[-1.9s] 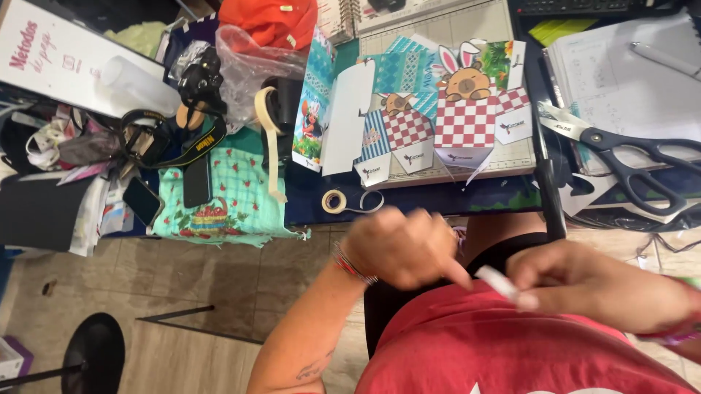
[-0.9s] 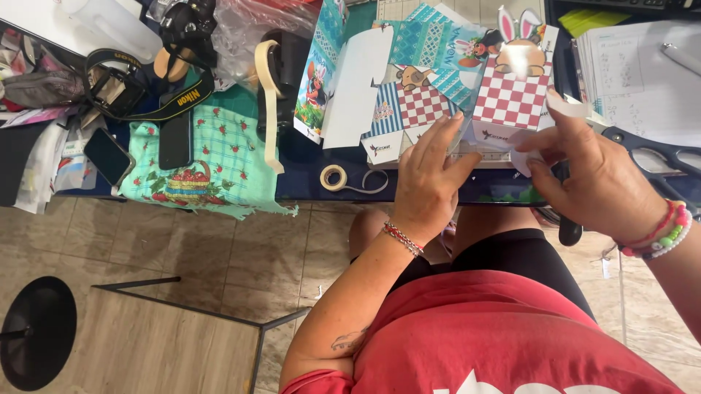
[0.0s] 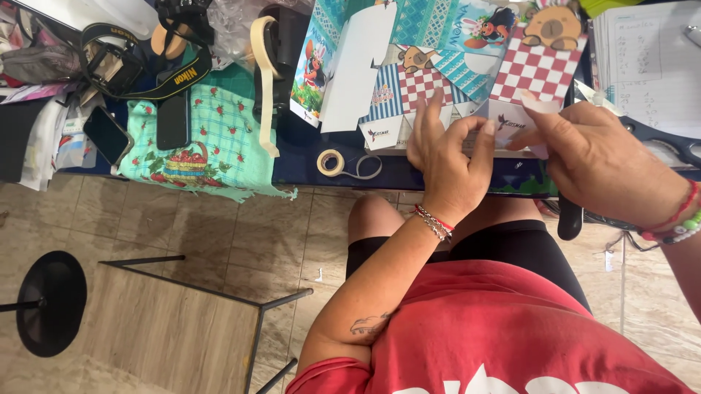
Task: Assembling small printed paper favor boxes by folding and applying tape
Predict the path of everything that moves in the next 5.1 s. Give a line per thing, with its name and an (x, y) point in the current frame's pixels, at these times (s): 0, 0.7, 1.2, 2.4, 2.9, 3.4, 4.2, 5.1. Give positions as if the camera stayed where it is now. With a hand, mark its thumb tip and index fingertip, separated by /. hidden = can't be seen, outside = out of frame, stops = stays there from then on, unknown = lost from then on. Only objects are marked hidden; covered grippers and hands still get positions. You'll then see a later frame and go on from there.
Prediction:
red checkered paper favor box with bunny-eared capybara: (533, 77) (541, 84) (549, 89) (540, 91) (537, 94) (542, 73) (540, 114) (507, 115)
short strip of white double-sided tape: (540, 105) (511, 144) (519, 148) (517, 148) (523, 153) (520, 146) (521, 178) hidden
left hand: (491, 129)/(489, 130) (492, 133)/(500, 134) (499, 133)/(507, 139) (503, 131)/(514, 143) (518, 144)/(513, 162) (509, 141)/(511, 163) (503, 171)/(513, 174) (503, 171)/(497, 181)
right hand: (555, 148)/(528, 112) (535, 156)/(531, 147) (543, 147)/(540, 138) (531, 142)/(554, 142) (532, 144)/(555, 144) (530, 143)/(587, 133) (538, 182)/(551, 207) (690, 173)/(691, 154)

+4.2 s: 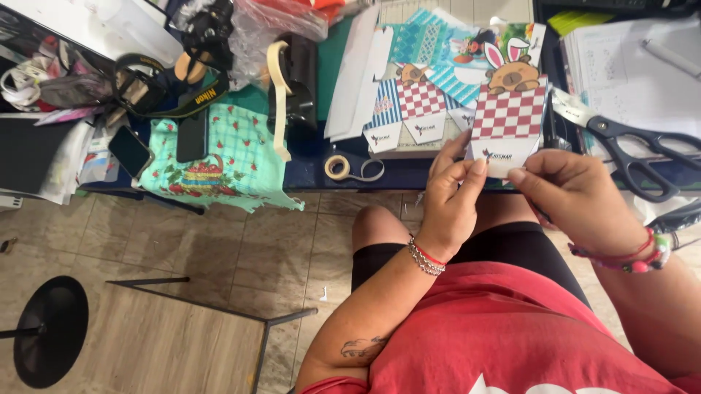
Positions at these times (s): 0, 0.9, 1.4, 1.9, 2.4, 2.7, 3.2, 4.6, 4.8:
red checkered paper favor box with bunny-eared capybara: (509, 116) (483, 119) (475, 114) (478, 110) (478, 106) (477, 108) (481, 108) (462, 110) (469, 111)
large dark-handled scissors: (612, 135) (616, 141) (621, 143) (575, 203) (549, 224) (550, 223) (551, 222) (561, 226) (564, 241)
left hand: (481, 165)/(492, 169) (482, 166)/(479, 177) (482, 158)/(484, 166) (490, 156)/(498, 149) (499, 155)/(500, 156) (497, 154)/(499, 160) (501, 156)/(504, 158) (503, 172)/(498, 151) (495, 174)/(503, 151)
right hand: (513, 175)/(526, 196) (653, 170)/(653, 153) (636, 181)/(672, 148) (567, 279)/(582, 218) (552, 279)/(536, 239) (555, 276)/(539, 238) (554, 277)/(541, 238) (577, 287)/(548, 245) (595, 295)/(553, 263)

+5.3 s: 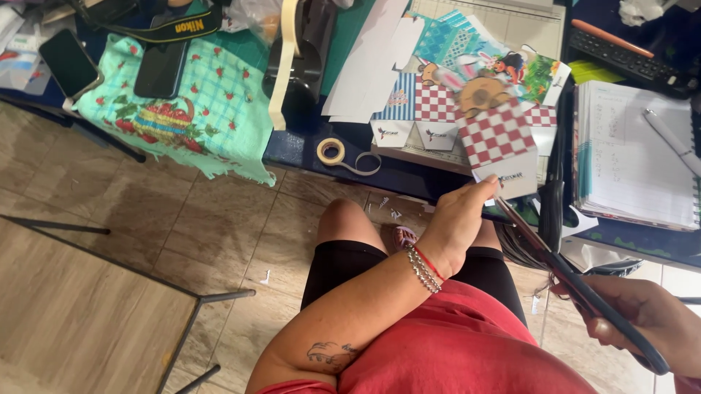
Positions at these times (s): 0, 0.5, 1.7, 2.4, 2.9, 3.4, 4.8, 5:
red checkered paper favor box with bunny-eared capybara: (498, 135) (502, 134) (505, 134) (503, 124) (511, 130) (516, 139) stops
large dark-handled scissors: (563, 271) (567, 269) (570, 272) (668, 209) (631, 173) stops
left hand: (494, 179)/(506, 186) (495, 178)/(508, 185) (500, 177)/(512, 196) (502, 169)/(514, 180) (517, 190)/(517, 193) (519, 195)/(524, 190) stops
right hand: (587, 322)/(553, 293) (589, 320)/(557, 294) (590, 321)/(560, 297) (644, 257)/(661, 230) (584, 196)/(583, 187) (527, 212)/(547, 203) (538, 204)/(550, 204) (542, 201)/(553, 205)

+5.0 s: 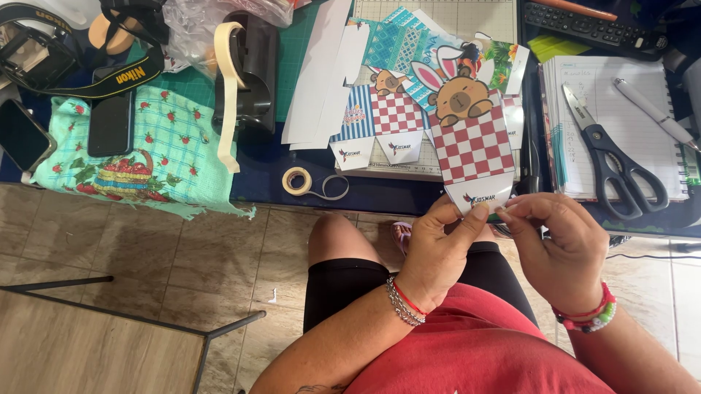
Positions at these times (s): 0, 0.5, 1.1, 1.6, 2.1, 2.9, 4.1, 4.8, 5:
red checkered paper favor box with bunny-eared capybara: (473, 151) (479, 147) (477, 151) (490, 182) (454, 171) (476, 205) (493, 340) (500, 354) (506, 365)
left hand: (483, 209)/(491, 203) (465, 198)/(476, 196) (442, 198)/(453, 196) (441, 218)/(454, 208) (449, 225)/(463, 219) (466, 293)/(429, 209) outside/(459, 391) outside outside
right hand: (506, 209)/(517, 214) (498, 256)/(493, 250) (564, 246)/(583, 228) (552, 236)/(564, 261) (495, 237)/(501, 218) (523, 230)/(523, 221) outside/(535, 384) outside outside/(554, 378)

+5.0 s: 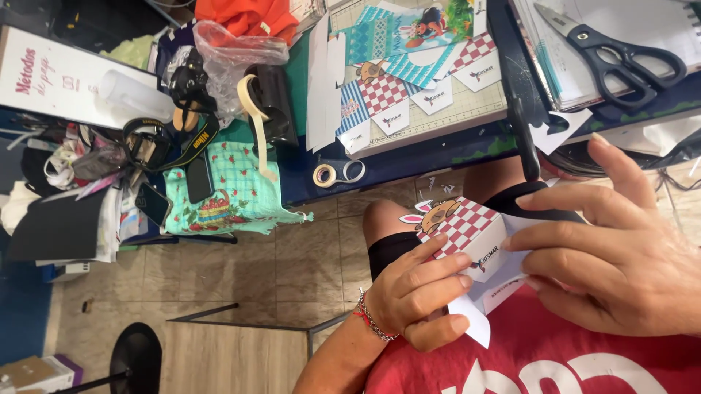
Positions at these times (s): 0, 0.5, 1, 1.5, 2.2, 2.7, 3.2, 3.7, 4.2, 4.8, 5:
red checkered paper favor box with bunny-eared capybara: (480, 254) (481, 258) (479, 264) (478, 263) (481, 250) (478, 251) (475, 251) (471, 261) (466, 266) (464, 263) (459, 263)
left hand: (460, 305)/(458, 317) (450, 303)/(453, 321) (435, 328)/(450, 287) (437, 338)/(448, 333) (459, 336)/(457, 336) (446, 332)/(449, 325) (472, 308)/(447, 283) (463, 319)/(455, 275) (455, 321)/(424, 282) (443, 317)/(441, 274) (455, 309)/(418, 250)
right hand: (528, 277)/(524, 255) (523, 282)/(527, 266) (524, 292)/(518, 266) (516, 284)/(524, 263) (503, 272)/(513, 204) (507, 272)/(522, 206) (518, 278)/(522, 212) (508, 310)/(483, 250) (504, 308)/(482, 258) (500, 307)/(496, 236) (497, 300)/(494, 240)

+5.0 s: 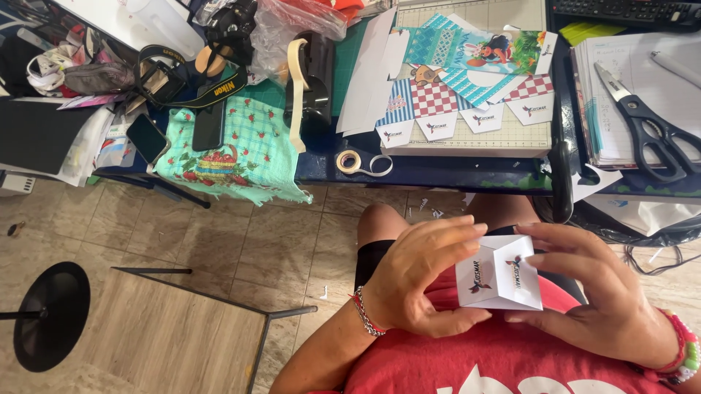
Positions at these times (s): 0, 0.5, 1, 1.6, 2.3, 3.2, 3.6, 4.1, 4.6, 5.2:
red checkered paper favor box with bunny-eared capybara: (497, 273) (500, 271) (501, 272) (498, 274) (500, 271) (502, 272) (491, 254) (468, 211) (476, 93) (482, 98)
left hand: (489, 315)/(474, 246) (481, 311)/(485, 266) (477, 318)/(481, 274) (481, 320)/(457, 268) (484, 310)/(489, 278) (478, 310)/(491, 287) (455, 285)/(440, 234) (432, 242)/(415, 203) (350, 177)/(350, 167) (376, 157)/(381, 163)
right hand: (514, 319)/(535, 259) (520, 318)/(516, 274) (521, 318)/(529, 272) (516, 330)/(541, 247) (529, 321)/(544, 234) (517, 334)/(516, 268) (502, 311)/(518, 256) (481, 261)/(510, 223) (491, 135)/(474, 112) (484, 168)/(460, 143)

